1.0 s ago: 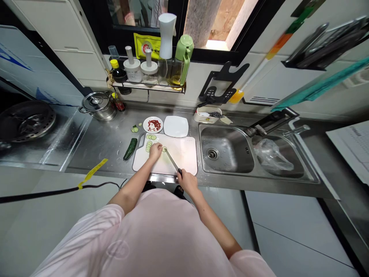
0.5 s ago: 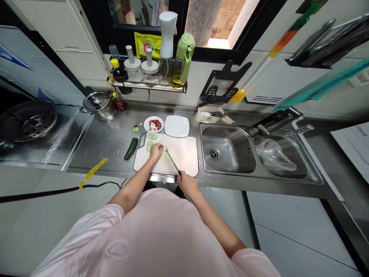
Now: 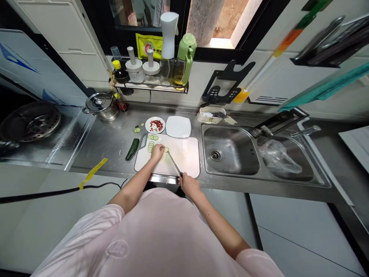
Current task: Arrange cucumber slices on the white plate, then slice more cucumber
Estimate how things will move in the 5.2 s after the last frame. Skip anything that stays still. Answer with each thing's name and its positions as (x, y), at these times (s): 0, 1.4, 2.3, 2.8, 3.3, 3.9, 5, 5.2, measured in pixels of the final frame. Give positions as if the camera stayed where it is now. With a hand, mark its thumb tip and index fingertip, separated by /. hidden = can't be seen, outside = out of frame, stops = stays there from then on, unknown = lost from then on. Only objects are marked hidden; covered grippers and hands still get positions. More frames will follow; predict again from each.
right hand: (180, 176)/(183, 178) (179, 170)/(181, 171) (179, 171)/(181, 172) (179, 171)/(181, 172) (180, 172)/(182, 173) (180, 174)/(182, 175) (183, 179)/(185, 180) (183, 178)/(186, 179)

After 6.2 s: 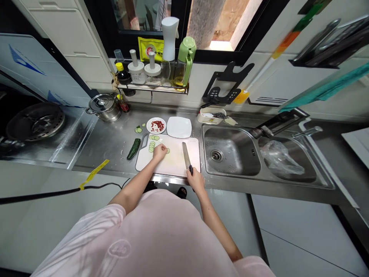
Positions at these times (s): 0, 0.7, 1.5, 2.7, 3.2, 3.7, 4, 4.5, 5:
kitchen knife with black handle: (187, 160) (188, 159) (187, 159) (187, 159) (186, 159) (184, 160) (177, 164) stops
round cucumber slice: (168, 151) (151, 152) hidden hidden (150, 152) stops
round cucumber slice: (156, 138) (156, 138) (156, 138) (157, 139) (167, 149) stops
left hand: (166, 150)/(166, 150) (150, 152)/(150, 150) (153, 144)/(153, 141) (155, 139)/(156, 137) (165, 149)/(166, 147) stops
right hand: (188, 170)/(190, 172) (189, 170)/(191, 171) (189, 169)/(190, 171) (188, 170)/(190, 171) (188, 170)/(189, 171) (186, 169)/(188, 172) (180, 173)/(184, 176) stops

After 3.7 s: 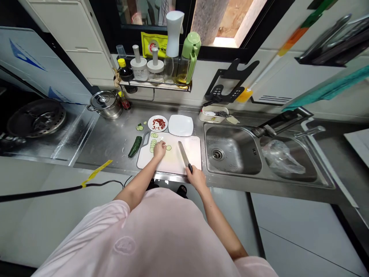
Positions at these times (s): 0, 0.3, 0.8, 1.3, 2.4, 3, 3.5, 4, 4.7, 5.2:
kitchen knife with black handle: (186, 158) (179, 162) (178, 163) (179, 163) (177, 160) stops

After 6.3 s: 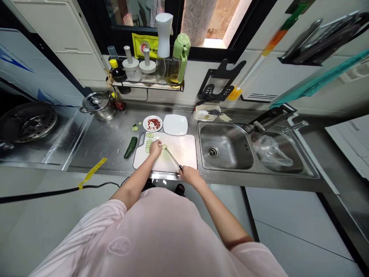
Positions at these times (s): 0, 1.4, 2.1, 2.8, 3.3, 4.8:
round cucumber slice: (164, 147) (165, 146) (165, 148) (150, 152) (148, 152) hidden
left hand: (161, 145)/(161, 144) (164, 148)/(163, 144) (164, 148)/(163, 147) (150, 153)/(150, 151) (146, 153)/(147, 151) (150, 137)/(150, 135)

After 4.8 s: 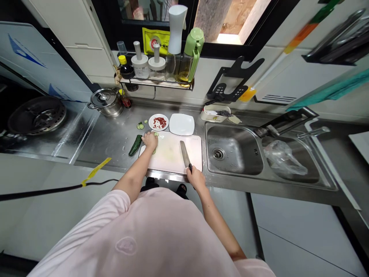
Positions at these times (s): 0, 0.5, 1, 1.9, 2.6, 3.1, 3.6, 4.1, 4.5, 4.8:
kitchen knife with black handle: (186, 158) (186, 158) (185, 158) (178, 160) (178, 160) (179, 161) (179, 162) (178, 159) stops
round cucumber slice: hidden (159, 136) (170, 146) stops
left hand: (156, 136)/(155, 134) (157, 136)/(159, 135) (167, 146)/(169, 144) stops

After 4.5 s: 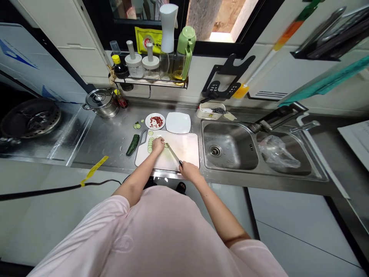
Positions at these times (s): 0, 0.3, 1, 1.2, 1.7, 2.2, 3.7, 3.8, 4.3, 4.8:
kitchen knife with black handle: (175, 155) (175, 154) (176, 157) (175, 154) (175, 155) (175, 155) (177, 159) (177, 159) (179, 160) (185, 156)
right hand: (180, 166)/(182, 167) (180, 165)/(182, 166) (182, 168)/(184, 169) (180, 165)/(182, 167) (180, 165)/(182, 166) (180, 165)/(182, 166) (183, 171)/(185, 172) (184, 171)/(186, 173) (183, 171)/(186, 174) (186, 167)/(187, 170)

